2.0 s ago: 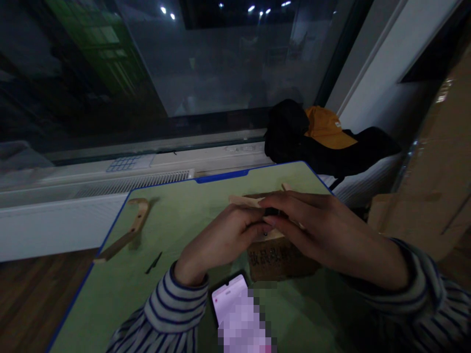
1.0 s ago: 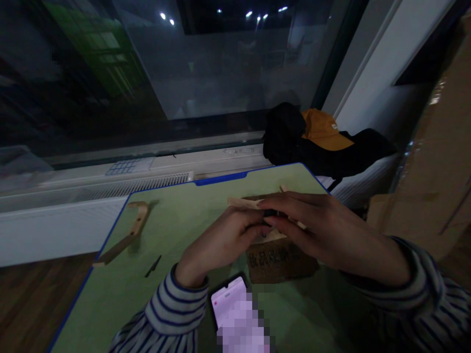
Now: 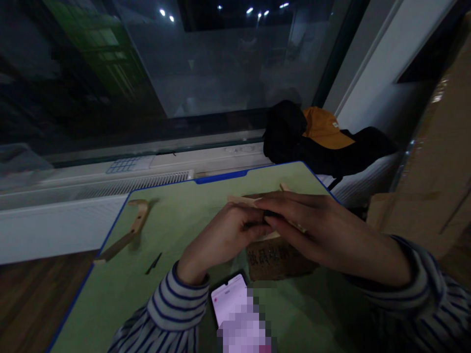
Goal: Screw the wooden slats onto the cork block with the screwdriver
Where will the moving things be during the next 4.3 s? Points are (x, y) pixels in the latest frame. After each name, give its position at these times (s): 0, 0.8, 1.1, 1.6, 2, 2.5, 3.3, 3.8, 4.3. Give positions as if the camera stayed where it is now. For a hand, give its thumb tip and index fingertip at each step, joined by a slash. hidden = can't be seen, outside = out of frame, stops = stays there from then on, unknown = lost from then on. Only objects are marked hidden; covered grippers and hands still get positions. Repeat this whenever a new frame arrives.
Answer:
left hand: (273, 229)/(277, 231) (276, 230)/(280, 230) (273, 230)/(279, 232) (272, 231)/(283, 232) (256, 228)/(269, 223) (232, 243)/(237, 235) (234, 238)/(241, 243) (235, 239)/(240, 244) (232, 238)/(238, 234)
right hand: (274, 222)/(250, 203) (271, 219)/(256, 202) (273, 222)/(250, 206) (271, 219)/(259, 207) (272, 219)/(254, 201) (282, 220)/(256, 200) (275, 218)/(262, 202) (278, 214)/(253, 194) (273, 215)/(251, 199)

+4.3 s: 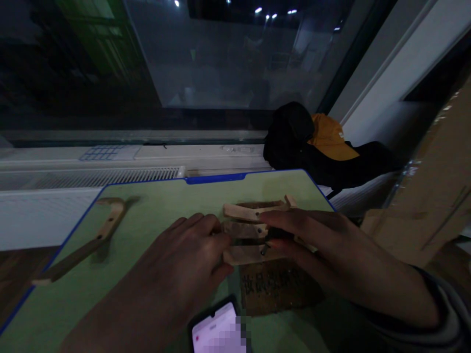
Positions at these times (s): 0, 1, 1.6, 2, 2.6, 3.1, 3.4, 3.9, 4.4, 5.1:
stubby black screwdriver: (275, 235) (275, 237) (277, 232) (279, 230) (280, 241) (280, 245) (284, 236) stops
left hand: (225, 259)/(232, 253) (230, 255)/(245, 247) (229, 259)/(249, 251) (228, 257)/(241, 250) (276, 252)/(275, 247) (274, 250)/(281, 248) (270, 250)/(280, 252) (276, 252)/(287, 256) (258, 273)/(275, 254) (243, 257)/(255, 261)
right hand: (281, 241)/(256, 218) (283, 243)/(259, 220) (284, 239)/(265, 216) (279, 239)/(268, 214) (295, 245)/(267, 216) (292, 248)/(266, 228) (284, 242)/(267, 227) (282, 248)/(262, 225) (278, 247)/(263, 224) (278, 245)/(264, 224)

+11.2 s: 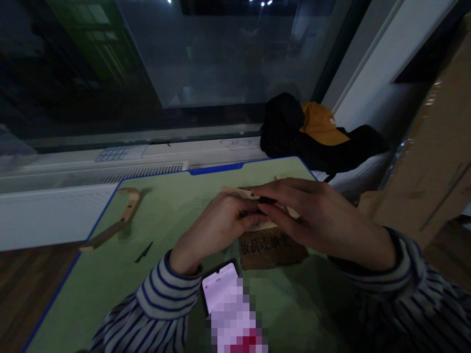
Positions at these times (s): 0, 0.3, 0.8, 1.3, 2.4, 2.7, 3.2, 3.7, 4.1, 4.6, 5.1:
left hand: (265, 217)/(270, 220) (265, 217)/(271, 223) (267, 217)/(274, 219) (265, 218)/(274, 218) (247, 229)/(251, 229) (246, 228)/(251, 228) (245, 226)/(251, 227) (244, 227)/(251, 227) (244, 229)/(249, 227) (243, 229)/(246, 225) (244, 228)/(245, 226)

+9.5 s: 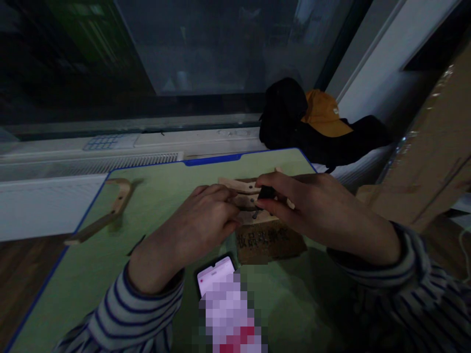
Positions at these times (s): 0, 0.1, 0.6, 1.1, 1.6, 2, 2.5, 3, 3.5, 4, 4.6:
left hand: (241, 221)/(246, 221) (240, 220)/(244, 221) (240, 221)/(244, 220) (259, 211)/(258, 207) (259, 212)/(264, 210) (264, 209)/(266, 210) (260, 211)/(269, 213) (264, 212)/(268, 215) (264, 213)/(266, 210) (261, 213)/(269, 213) (262, 213)/(267, 216)
right hand: (262, 201)/(257, 183) (265, 198)/(257, 177) (265, 201)/(255, 187) (267, 200)/(254, 183) (265, 202)/(251, 190) (266, 202)/(251, 183) (265, 202)/(259, 194) (268, 205)/(251, 192) (266, 203)/(255, 190) (268, 202)/(258, 192) (270, 205)/(251, 193)

